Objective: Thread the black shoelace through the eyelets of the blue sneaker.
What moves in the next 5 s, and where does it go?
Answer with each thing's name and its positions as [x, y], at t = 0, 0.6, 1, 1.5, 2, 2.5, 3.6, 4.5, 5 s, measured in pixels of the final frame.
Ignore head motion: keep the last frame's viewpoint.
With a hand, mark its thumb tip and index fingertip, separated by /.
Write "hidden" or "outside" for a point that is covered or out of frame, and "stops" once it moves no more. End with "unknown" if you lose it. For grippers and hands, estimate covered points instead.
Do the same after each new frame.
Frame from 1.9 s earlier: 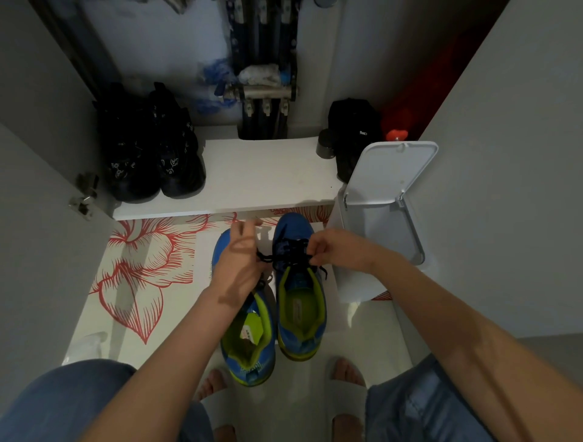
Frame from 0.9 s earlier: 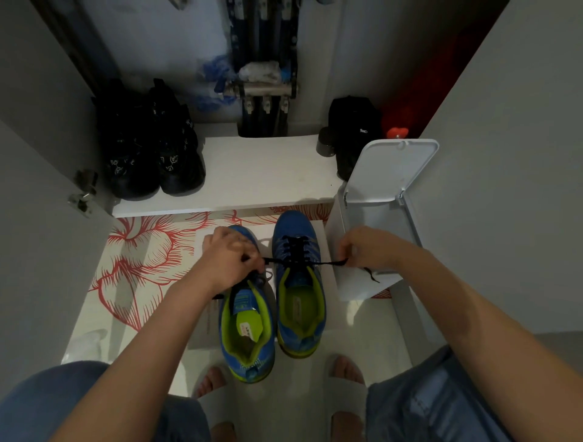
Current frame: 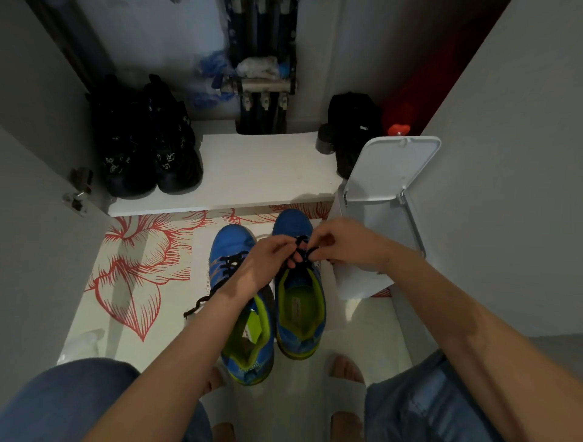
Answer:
blue sneaker with green lining: [299, 283] [299, 283] [299, 283] [299, 282] [299, 282] [298, 281] [298, 282] [297, 283] [308, 294]
black shoelace: [302, 252] [303, 244] [303, 247] [297, 246] [299, 250] [305, 246] [298, 256] [297, 255] [286, 273]
left hand: [293, 242]/[305, 246] [305, 237]/[313, 245] [302, 238]/[310, 249] [294, 231]/[307, 235] [299, 240]/[304, 240] [285, 254]/[296, 251] [260, 249]/[269, 255] [270, 257]/[275, 239] [289, 280]/[293, 277]
right hand: [307, 257]/[306, 252] [307, 236]/[301, 233] [304, 245]/[302, 238] [302, 232]/[305, 230] [303, 258]/[303, 252] [302, 257]/[297, 251] [327, 263]/[339, 268] [309, 278]/[326, 269] [321, 303]/[324, 283]

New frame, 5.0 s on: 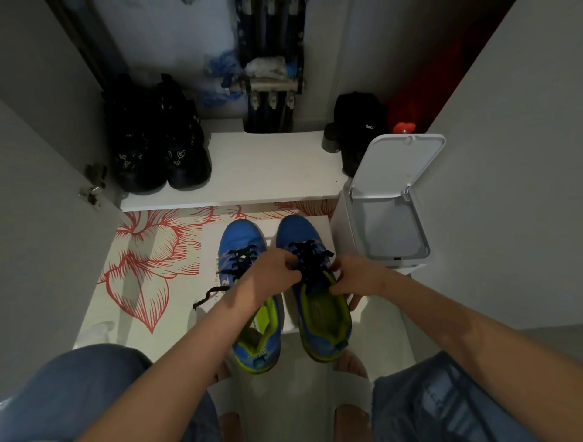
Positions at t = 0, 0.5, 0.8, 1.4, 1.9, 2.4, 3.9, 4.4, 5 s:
blue sneaker with green lining: [250, 296] [244, 298] [244, 298] [237, 301] [237, 299] [249, 295] stops
black shoelace: [237, 262] [240, 268] [239, 266] [228, 234] [230, 220] [241, 264] [241, 264] [239, 266] [246, 263]
left hand: [296, 272]/[300, 270] [217, 290]/[207, 310] [234, 283]/[226, 287] [217, 185]/[229, 180] [223, 180]/[228, 154] [198, 240]/[199, 222] [239, 296]/[232, 300] [233, 275]/[235, 275] [234, 269]/[241, 264]
right hand: [327, 295]/[330, 277] [252, 275]/[265, 273] [250, 250]/[256, 263] [233, 204]/[229, 205] [237, 195]/[232, 195] [275, 225]/[265, 209] [252, 263]/[252, 263] [241, 276]/[242, 272] [254, 260]/[251, 253]

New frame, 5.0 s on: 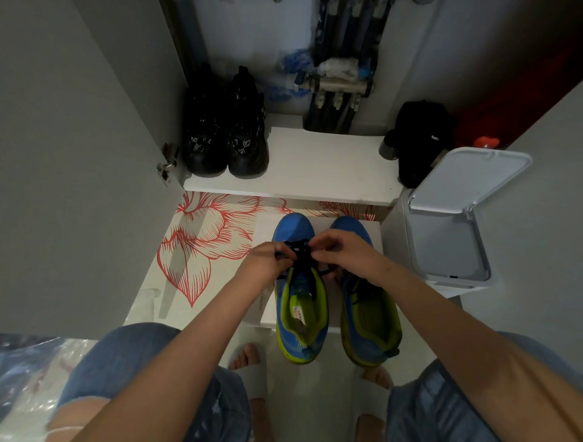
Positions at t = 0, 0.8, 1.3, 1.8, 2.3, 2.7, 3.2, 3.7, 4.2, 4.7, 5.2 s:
left hand: [288, 259]/[294, 256] [292, 253]/[292, 257] [280, 256]/[284, 266] [282, 250]/[284, 258] [293, 250]/[291, 253] [285, 252]/[291, 257] [278, 252]/[290, 258] [291, 247]/[294, 258] [276, 248]/[283, 255] [297, 252]/[291, 258] [300, 237]/[302, 248]
right hand: [311, 254]/[307, 247] [307, 256]/[308, 255] [335, 258]/[323, 266] [317, 250]/[305, 256] [299, 273]/[299, 266] [315, 260]/[298, 256] [319, 255]/[317, 257] [310, 251]/[318, 262] [325, 264]/[312, 264] [324, 254]/[312, 257] [323, 253]/[309, 254]

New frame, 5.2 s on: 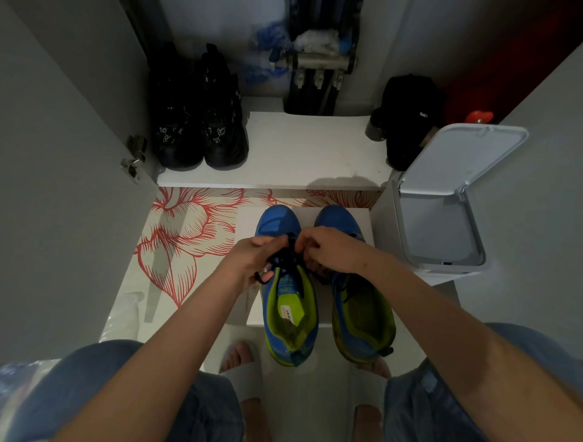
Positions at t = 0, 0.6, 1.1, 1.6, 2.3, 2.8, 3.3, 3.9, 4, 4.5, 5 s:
left hand: [283, 233]/[285, 245] [272, 234]/[277, 244] [267, 246]/[266, 253] [265, 256]/[261, 252] [263, 244]/[272, 238] [270, 241]/[274, 246] [262, 233]/[269, 241] [254, 234]/[260, 244] [241, 241]/[252, 245] [244, 234]/[255, 241] [267, 243]/[261, 247]
right hand: [309, 247]/[295, 250] [286, 252]/[284, 248] [298, 218]/[288, 223] [285, 249]/[286, 247] [294, 232]/[292, 236] [312, 223]/[306, 229] [307, 227]/[299, 233] [298, 223]/[288, 231] [293, 227]/[286, 234] [285, 239]/[289, 238] [289, 235]/[284, 231]

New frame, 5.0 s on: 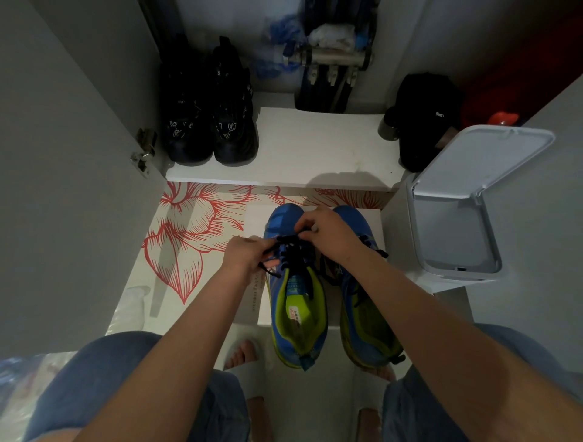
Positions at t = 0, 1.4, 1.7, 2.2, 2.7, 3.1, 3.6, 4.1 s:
left hand: [276, 242]/[271, 247] [265, 253]/[270, 231] [255, 250]/[270, 245] [261, 246]/[274, 232] [280, 237]/[286, 233] [268, 231]/[272, 230] [273, 230]/[268, 238] [278, 231]/[270, 239]
right hand: [299, 234]/[293, 231] [296, 221]/[296, 222] [316, 212]/[313, 216] [315, 210]/[312, 214] [299, 219]/[304, 219] [316, 215]/[317, 225] [319, 220]/[321, 229] [319, 249]/[322, 253]

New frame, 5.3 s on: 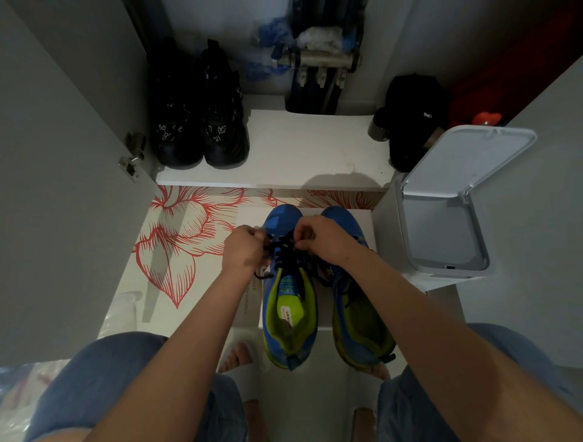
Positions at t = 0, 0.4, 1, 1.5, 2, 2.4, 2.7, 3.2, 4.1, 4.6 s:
left hand: [259, 227]/[265, 240] [261, 249]/[268, 246] [273, 241]/[272, 241] [270, 239]/[267, 233] [268, 240]/[270, 240] [268, 244]/[266, 242] [270, 251]/[273, 250] [269, 245]/[272, 246] [272, 235]/[262, 236] [264, 262]/[267, 256]
right hand: [295, 244]/[295, 242] [295, 236]/[293, 236] [310, 249]/[302, 240] [296, 231]/[297, 230] [307, 245]/[303, 240] [302, 240]/[301, 235] [304, 252]/[300, 248] [295, 241]/[296, 241] [300, 242]/[300, 240] [312, 254]/[306, 250]

